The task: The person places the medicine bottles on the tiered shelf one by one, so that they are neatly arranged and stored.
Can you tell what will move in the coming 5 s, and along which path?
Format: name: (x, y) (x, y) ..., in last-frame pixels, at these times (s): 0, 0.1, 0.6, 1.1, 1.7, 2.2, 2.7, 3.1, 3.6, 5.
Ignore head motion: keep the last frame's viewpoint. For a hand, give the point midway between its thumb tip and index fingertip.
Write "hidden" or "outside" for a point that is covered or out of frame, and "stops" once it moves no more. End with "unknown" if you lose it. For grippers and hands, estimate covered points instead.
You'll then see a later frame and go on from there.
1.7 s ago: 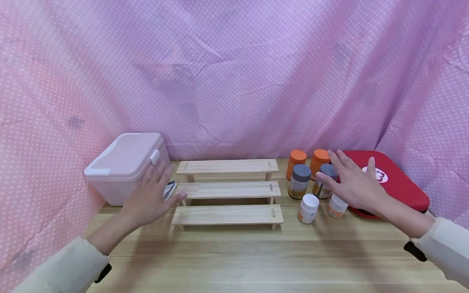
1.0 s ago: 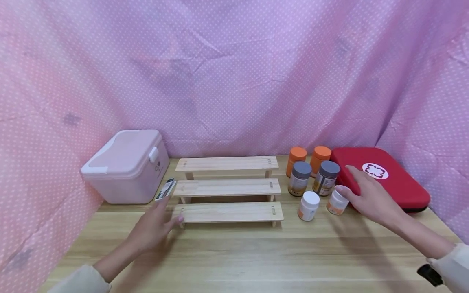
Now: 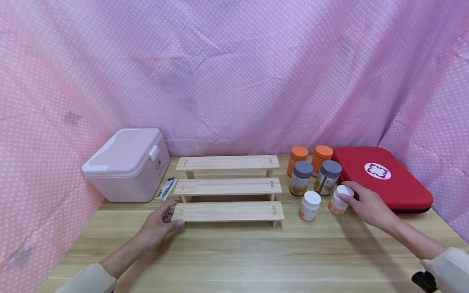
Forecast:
small white medicine bottle: (340, 200) (340, 200) (341, 200) (350, 177) (299, 143) (256, 139) (221, 141) (213, 151) stops
right hand: (340, 192) (340, 192) (342, 191) (356, 170) (303, 134) (255, 127) (215, 131) (205, 138) (202, 143) (280, 147)

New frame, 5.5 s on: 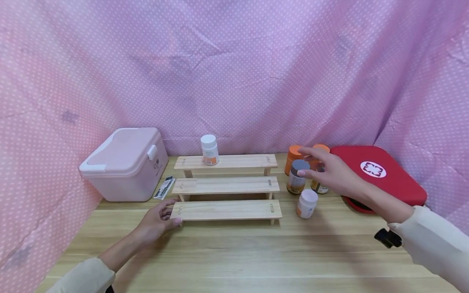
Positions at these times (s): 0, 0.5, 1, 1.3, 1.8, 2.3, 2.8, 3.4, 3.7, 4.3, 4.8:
small white medicine bottle: (307, 204) (307, 204) (306, 204) (306, 203) (306, 204) (310, 195) (297, 170) (262, 149) (252, 147) (246, 149) (246, 149)
right hand: (298, 163) (304, 189) (305, 200) (305, 198) (305, 197) (309, 188) (298, 164) (261, 142) (249, 140) (239, 142) (246, 135)

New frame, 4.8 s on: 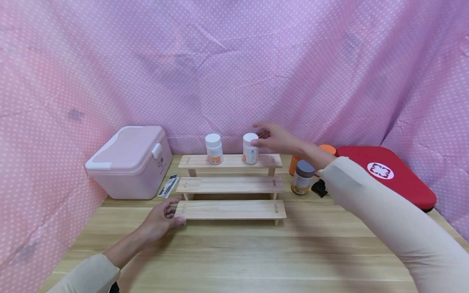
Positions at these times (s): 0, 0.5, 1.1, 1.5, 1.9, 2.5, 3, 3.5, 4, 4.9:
gray-capped medicine bottle: (330, 178) (330, 178) (330, 178) (330, 178) (330, 178) (333, 178) (337, 182) (345, 189) (316, 182) (228, 163)
right hand: (251, 135) (289, 148) (331, 174) (340, 164) (336, 164) (331, 166) (337, 170) (346, 176) (318, 168) (220, 153)

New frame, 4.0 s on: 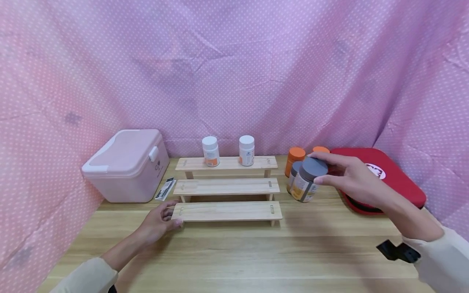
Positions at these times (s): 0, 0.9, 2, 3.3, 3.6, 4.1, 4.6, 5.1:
gray-capped medicine bottle: (308, 180) (224, 165) (210, 173) stops
right hand: (311, 168) (217, 155) (201, 163) (253, 175) (288, 179) (315, 172) (301, 168) (300, 170)

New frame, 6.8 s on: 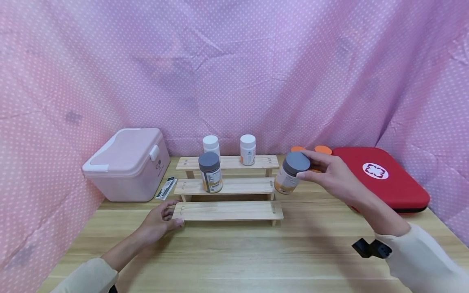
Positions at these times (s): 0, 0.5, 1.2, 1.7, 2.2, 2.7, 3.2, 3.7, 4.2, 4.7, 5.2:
gray-capped medicine bottle: (291, 173) (258, 170) (250, 171) stops
orange medicine bottle: (322, 152) (322, 152) (322, 152) (322, 152) (322, 152) (322, 152) (322, 152) (319, 161) (319, 162) (323, 162) (324, 172)
right hand: (295, 164) (258, 162) (247, 162) (252, 164) (290, 169) (318, 171) (325, 148) (319, 147) (318, 149) (321, 150) (325, 160)

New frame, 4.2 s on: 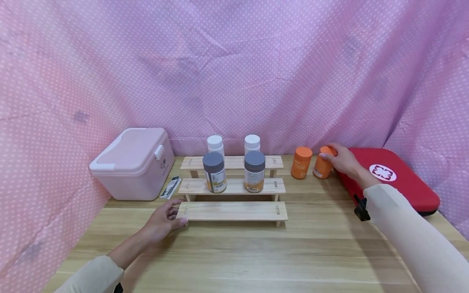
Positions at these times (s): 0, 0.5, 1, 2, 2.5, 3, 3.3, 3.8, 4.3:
orange medicine bottle: (325, 163) (328, 163) (329, 173) (240, 207) (215, 203) stops
right hand: (324, 150) (326, 151) (331, 161) (233, 199) (202, 197) (200, 195) (198, 197) (200, 194) (230, 192)

